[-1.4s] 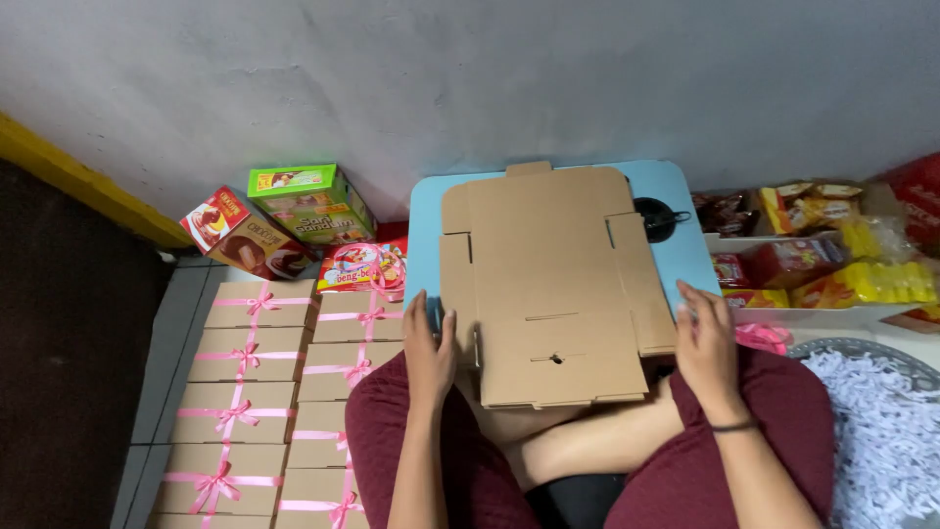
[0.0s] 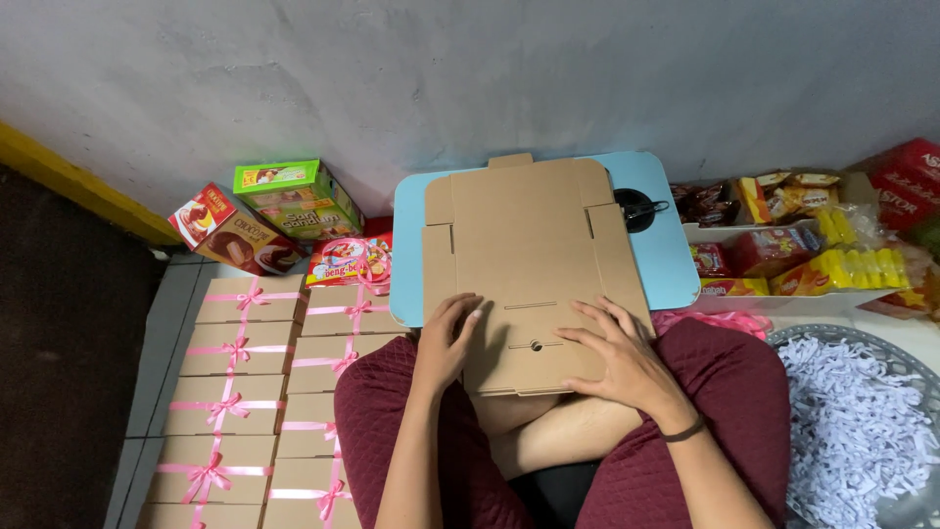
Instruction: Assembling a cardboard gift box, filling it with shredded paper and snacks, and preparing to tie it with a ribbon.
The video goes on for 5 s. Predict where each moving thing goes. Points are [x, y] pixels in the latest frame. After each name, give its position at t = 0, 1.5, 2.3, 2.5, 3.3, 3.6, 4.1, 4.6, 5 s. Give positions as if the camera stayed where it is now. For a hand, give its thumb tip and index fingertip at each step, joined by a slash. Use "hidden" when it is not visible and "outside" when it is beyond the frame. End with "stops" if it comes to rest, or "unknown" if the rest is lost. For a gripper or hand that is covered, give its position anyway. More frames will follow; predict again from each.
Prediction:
left hand: [481, 310]/[484, 297] [468, 310]/[481, 303] [459, 304]/[481, 302] [446, 301]/[474, 296] [447, 305]/[457, 287] [436, 302]/[484, 326] [458, 308]/[492, 326] [460, 309]/[495, 327] [423, 304]/[414, 293]
right hand: [562, 389]/[558, 336] [570, 387]/[561, 322] [578, 334]/[582, 320] [605, 345]/[599, 335] [622, 266]/[621, 262] [649, 283]/[642, 272] [645, 286]/[639, 273] [617, 294]/[597, 278] [584, 318]/[585, 280]

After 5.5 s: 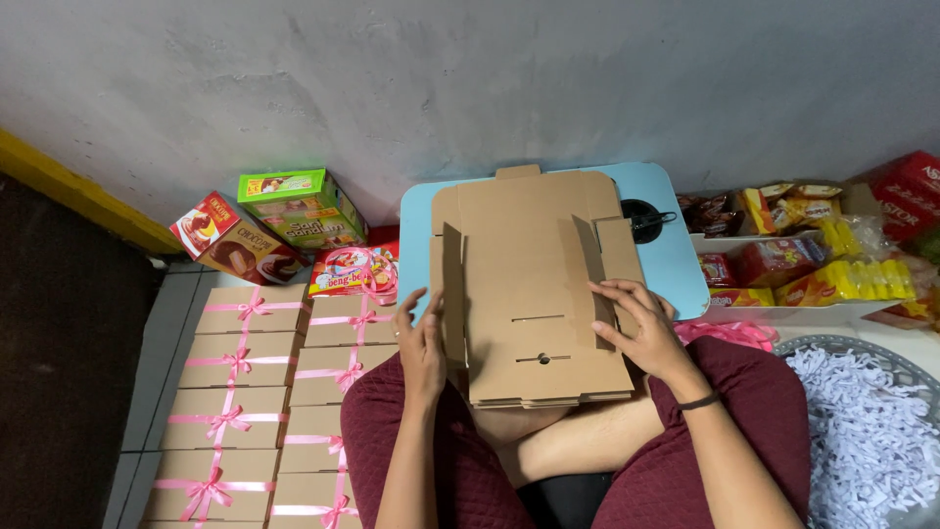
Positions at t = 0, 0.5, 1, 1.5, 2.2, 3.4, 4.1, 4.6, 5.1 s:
left hand: [433, 315]/[442, 287] [448, 338]/[473, 307] [444, 318]/[442, 323] [416, 298]/[416, 282] [435, 300]/[443, 212] [443, 297]/[438, 223] [442, 300]/[450, 222] [442, 301]/[448, 214] [438, 304]/[467, 213]
right hand: [589, 325]/[590, 288] [624, 313]/[602, 301] [638, 298]/[649, 305] [667, 262]/[662, 253] [621, 269]/[610, 202] [626, 269]/[611, 208] [625, 270]/[611, 209] [624, 271]/[614, 199] [625, 271]/[604, 198]

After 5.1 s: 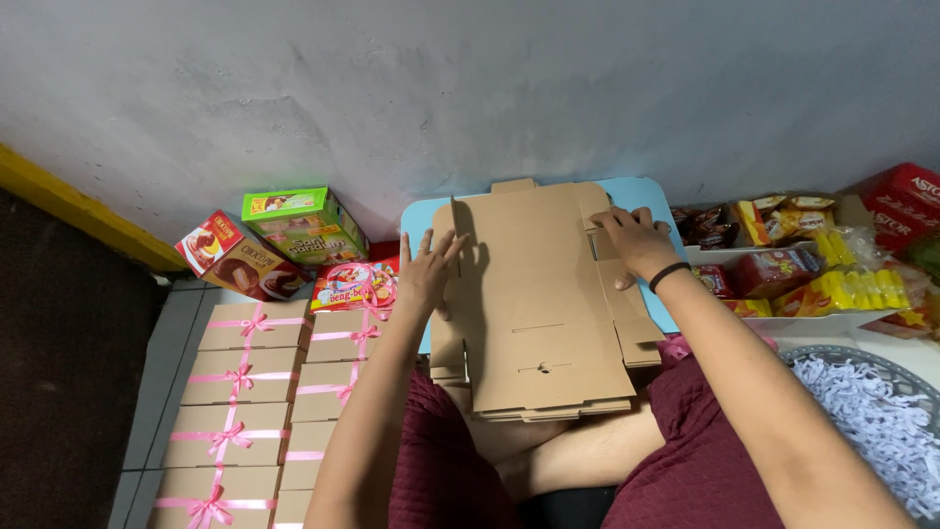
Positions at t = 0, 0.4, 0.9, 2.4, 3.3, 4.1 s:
left hand: [437, 323]/[465, 235] [439, 320]/[475, 235] [451, 285]/[478, 241] [440, 255]/[440, 235] [445, 273]/[439, 249] [442, 355]/[434, 332]
right hand: [620, 290]/[598, 219] [617, 289]/[596, 216] [598, 287]/[561, 222] [612, 235]/[623, 213] [556, 254]/[518, 219] [621, 363]/[618, 328]

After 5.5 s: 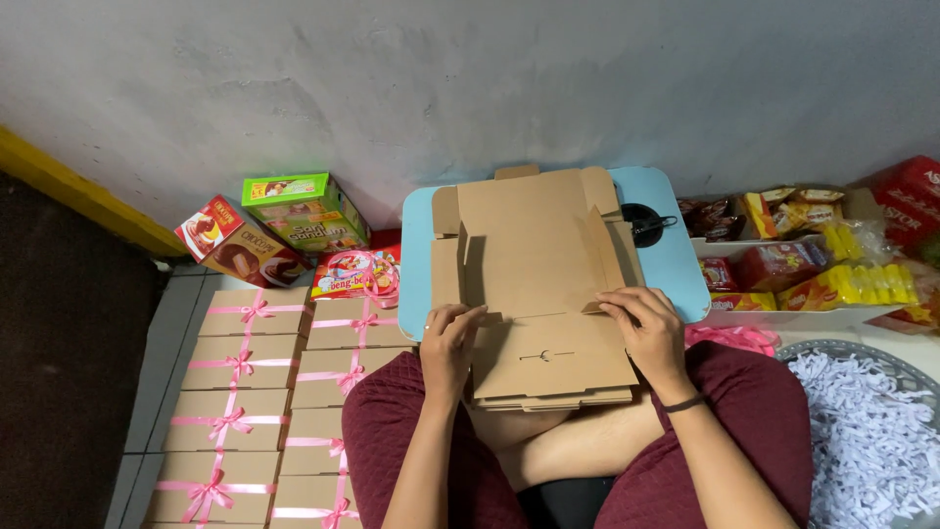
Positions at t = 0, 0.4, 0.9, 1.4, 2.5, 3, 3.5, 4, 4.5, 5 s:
brown cardboard gift box: [536, 276] [535, 275] [535, 275] [535, 267] [540, 257] [536, 259] [539, 296] stops
clump of white shredded paper: hidden hidden hidden hidden hidden hidden hidden hidden [885, 441] [924, 417]
left hand: [476, 315]/[485, 309] [481, 315]/[489, 308] [478, 324]/[485, 306] [459, 341]/[478, 298] [511, 318]/[489, 311] [505, 315]/[488, 314] [514, 383]/[486, 355] [501, 380]/[481, 371] [490, 378]/[482, 360] [483, 382]/[481, 367]
right hand: [602, 302]/[600, 298] [597, 303]/[597, 296] [591, 369]/[590, 316] [609, 334]/[610, 325] [579, 315]/[584, 298] [585, 306]/[585, 301] [607, 378]/[615, 347] [830, 438]/[835, 440] [883, 454]/[875, 435] [929, 416]/[939, 392]

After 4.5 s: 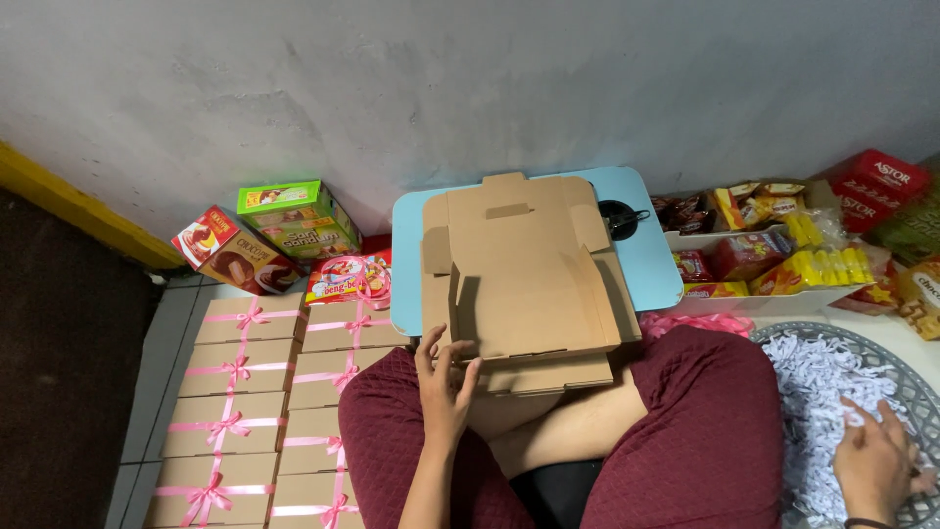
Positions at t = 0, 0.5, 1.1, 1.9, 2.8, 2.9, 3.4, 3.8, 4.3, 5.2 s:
clump of white shredded paper: [856, 416] [884, 385] [556, 432] hidden [495, 321] stops
clump of white shredded paper: hidden hidden hidden hidden hidden hidden hidden [843, 433] [897, 416] [569, 406]
left hand: [479, 364]/[471, 348] [472, 367]/[469, 351] [541, 390]/[582, 365] [558, 408]/[628, 426] [595, 420]/[626, 432] [595, 419]/[626, 432] [601, 429]/[628, 435] [604, 433]/[629, 437] [603, 434]/[628, 436] [550, 403]/[573, 372]
right hand: [853, 427]/[846, 409] [885, 381]/[893, 358] [547, 450]/[528, 406] [546, 341]/[541, 355] [516, 325]/[498, 321] [518, 328]/[500, 319] [800, 370]/[831, 343] [833, 429]/[847, 420] [914, 411]/[892, 388] [581, 399]/[564, 369]

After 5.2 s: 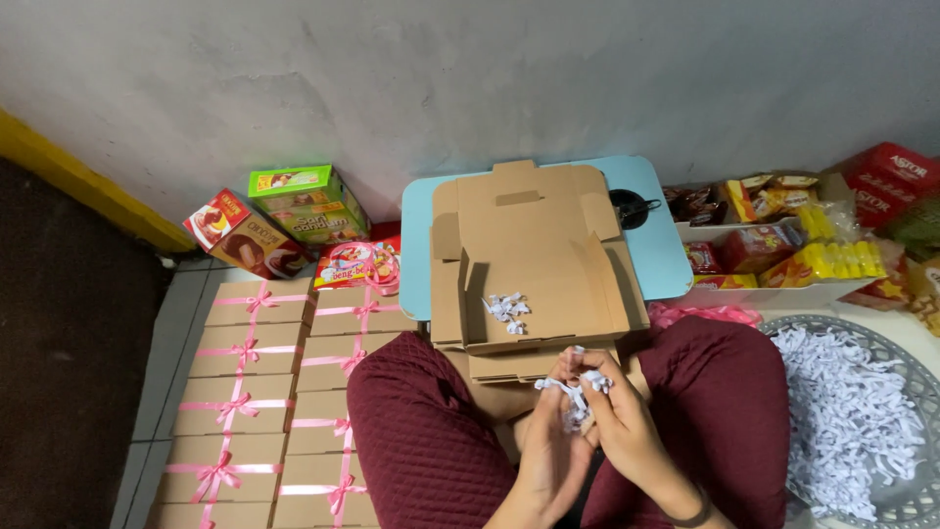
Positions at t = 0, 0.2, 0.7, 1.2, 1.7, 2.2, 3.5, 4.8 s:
clump of white shredded paper: [574, 394] [591, 383] [597, 399] [626, 396] [613, 411] [548, 481] [502, 301] [506, 305]
left hand: [555, 390]/[579, 360] [578, 407]/[579, 365] [551, 427]/[560, 406] [541, 429]/[556, 412] [580, 456]/[575, 407] [504, 391]/[557, 362] [555, 402]/[605, 402] [514, 392]/[546, 410]
right hand: [586, 388]/[570, 357] [600, 373]/[582, 353] [630, 367]/[619, 339] [679, 349]/[667, 330] [668, 356]/[647, 364] [534, 489]/[508, 420] [516, 295]/[507, 284] [544, 472]/[554, 439]

